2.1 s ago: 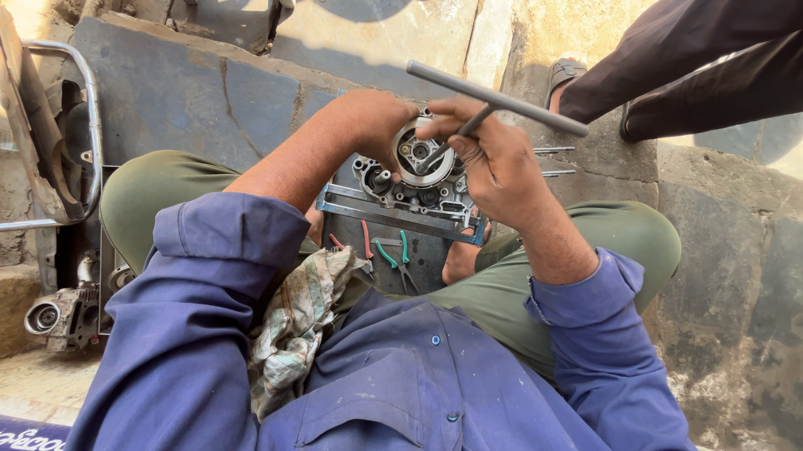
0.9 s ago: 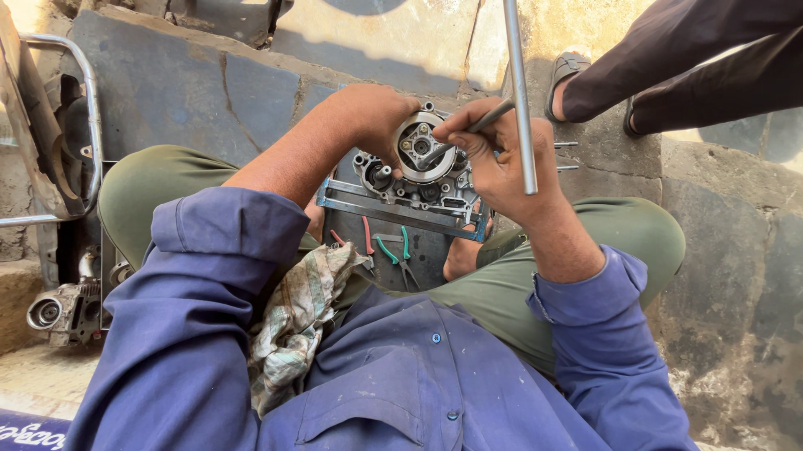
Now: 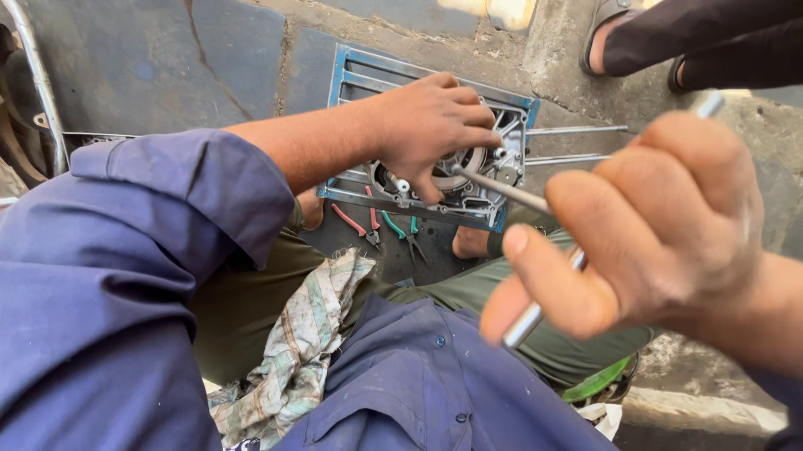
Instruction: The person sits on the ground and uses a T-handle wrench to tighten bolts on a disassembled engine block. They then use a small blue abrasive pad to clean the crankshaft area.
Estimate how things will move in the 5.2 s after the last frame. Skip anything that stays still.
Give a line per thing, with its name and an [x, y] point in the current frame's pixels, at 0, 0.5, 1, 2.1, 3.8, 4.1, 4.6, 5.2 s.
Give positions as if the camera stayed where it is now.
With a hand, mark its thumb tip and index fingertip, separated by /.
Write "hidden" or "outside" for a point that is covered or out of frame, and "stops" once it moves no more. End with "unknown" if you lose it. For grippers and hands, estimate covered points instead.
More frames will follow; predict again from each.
steel T-handle wrench: [542, 205] [549, 165] [553, 150] [646, 247] hidden hidden [361, 241] [432, 267]
left hand: [422, 201]/[494, 141] [440, 184]/[508, 120] [443, 183]/[502, 117] [432, 176]/[491, 93] [242, 223]/[242, 220] [256, 231]/[240, 228] [228, 230]/[225, 219] [389, 117]/[387, 67]
right hand: [479, 314]/[506, 229] [514, 276]/[577, 204] [469, 230]/[586, 196] [661, 257]/[683, 284] [482, 146]/[513, 142] [419, 153]/[447, 153] [326, 242]/[360, 256] [406, 332]/[425, 323]

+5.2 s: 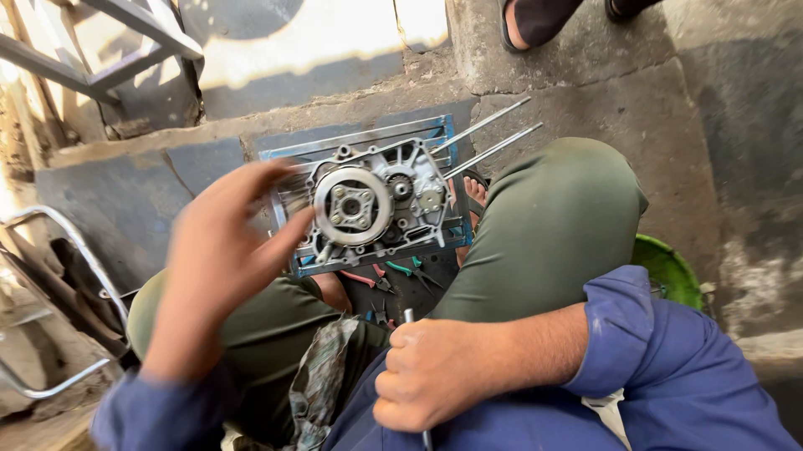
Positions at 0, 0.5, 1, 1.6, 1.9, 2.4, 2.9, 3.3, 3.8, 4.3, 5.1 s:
steel T-handle wrench: [412, 328] [460, 308] [464, 329] [400, 244] [412, 205] [363, 191] [301, 213] [311, 212] [251, 194] [259, 188] [281, 198]
left hand: [301, 214]/[278, 175] [399, 155]/[388, 148] [400, 145]/[389, 145] [356, 157]/[361, 153] [342, 165]/[341, 157] [341, 158]/[338, 152] [338, 156]/[336, 151] [336, 151]/[335, 148] [341, 146]/[339, 140] [344, 145]/[343, 139] [352, 142]/[347, 138]
right hand: [406, 407]/[418, 393] [455, 397]/[471, 378] [434, 347]/[444, 334] [416, 240]/[410, 205] [491, 224]/[405, 188] [435, 218]/[367, 183] [359, 232]/[305, 205] [400, 265]/[327, 233] [292, 220]/[291, 173] [262, 212]/[313, 208] [317, 281]/[295, 216]

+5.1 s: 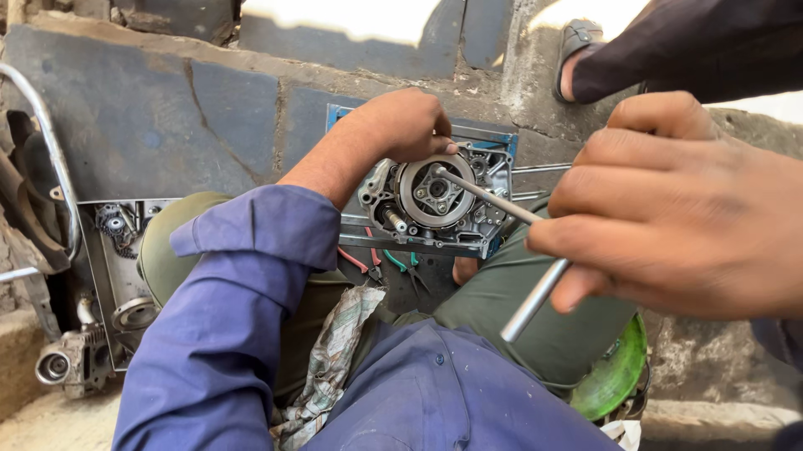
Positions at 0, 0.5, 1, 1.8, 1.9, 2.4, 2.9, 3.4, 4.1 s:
steel T-handle wrench: [527, 217] [513, 192] [508, 200] [554, 212] [554, 210] [522, 234] [536, 220] [529, 229] [522, 262]
left hand: [453, 150]/[440, 142] [456, 151]/[442, 141] [451, 153]/[438, 144] [452, 161]/[448, 148] [451, 161]/[447, 147] [450, 163]/[446, 147] [446, 164]/[444, 148] [429, 195]/[441, 150] [424, 198]/[442, 148]
right hand: [552, 311]/[536, 238] [515, 293]/[528, 189] [489, 298]/[534, 200] [577, 188]/[633, 241] [576, 180]/[636, 232] [554, 284]/[553, 267] [533, 257]/[620, 252] [520, 244]/[586, 253] [595, 302]/[545, 275]

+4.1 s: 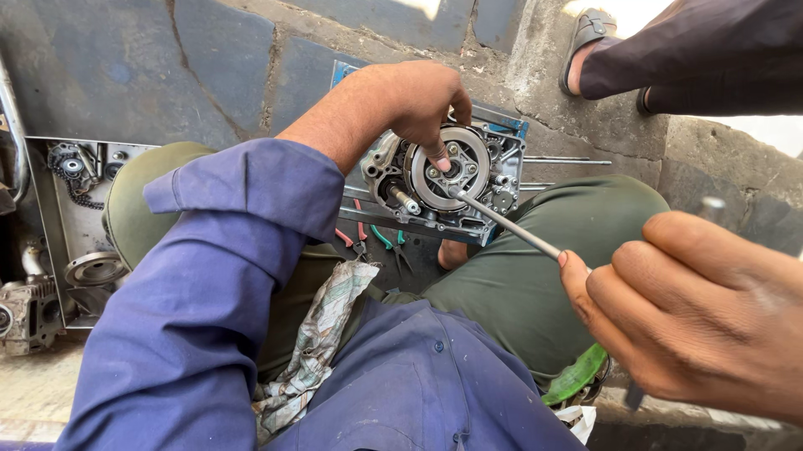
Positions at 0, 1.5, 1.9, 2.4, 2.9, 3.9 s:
steel T-handle wrench: [550, 249] [527, 260] [533, 264] [513, 238] [514, 236] [499, 214]
left hand: [438, 173]/[461, 123] [430, 173]/[461, 125] [430, 162]/[457, 124] [433, 161]/[458, 126] [433, 160]/[458, 124] [425, 156]/[448, 120]
right hand: [623, 296]/[573, 264] [519, 292]/[570, 298] [596, 302]/[548, 260] [594, 280]/[530, 240] [606, 273]/[537, 235] [521, 298]/[516, 245]

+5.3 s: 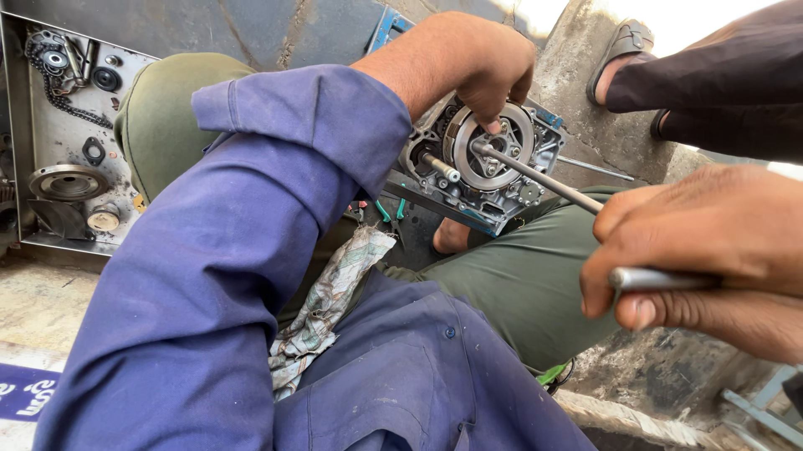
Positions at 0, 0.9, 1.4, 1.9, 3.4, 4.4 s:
steel T-handle wrench: [583, 202] [562, 287] [428, 273] [442, 248] [393, 206] hidden
left hand: [484, 133]/[509, 101] [500, 140]/[505, 102] [519, 153]/[523, 127] [599, 157]/[606, 91] [251, 181]/[243, 172] [157, 186]/[162, 189]
right hand: [629, 331]/[602, 302] outside/[542, 429] [426, 326]/[427, 322] [443, 293]/[438, 286] [368, 256]/[367, 246] [372, 256]/[361, 239]

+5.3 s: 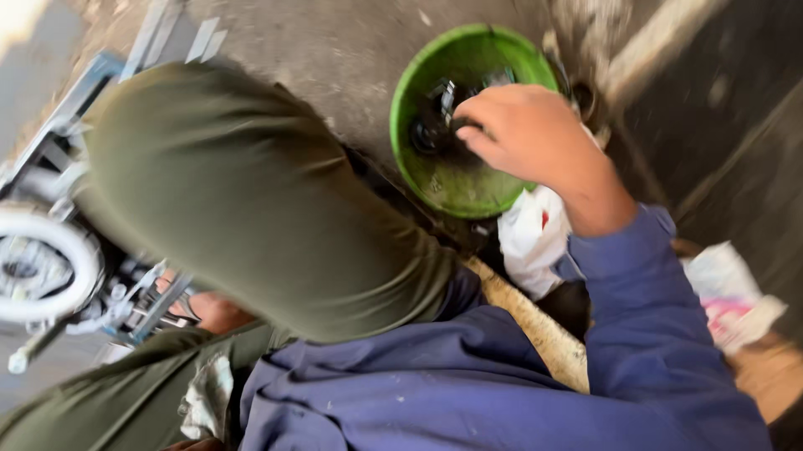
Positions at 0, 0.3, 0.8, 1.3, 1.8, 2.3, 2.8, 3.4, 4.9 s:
small blue abrasive pad: hidden hidden hidden [352, 237] [352, 237] [352, 237] [352, 237] hidden [302, 180]
green plastic basin of parts: [474, 119] [509, 106] [507, 86] [382, 2] stops
right hand: [465, 135]/[467, 122] [459, 201]/[478, 180] [442, 186]/[454, 157] [447, 136]/[454, 102] [344, 219]/[353, 202] [290, 271]/[307, 230] [258, 281]/[267, 274] [271, 285]/[279, 289] [167, 299]/[160, 287]

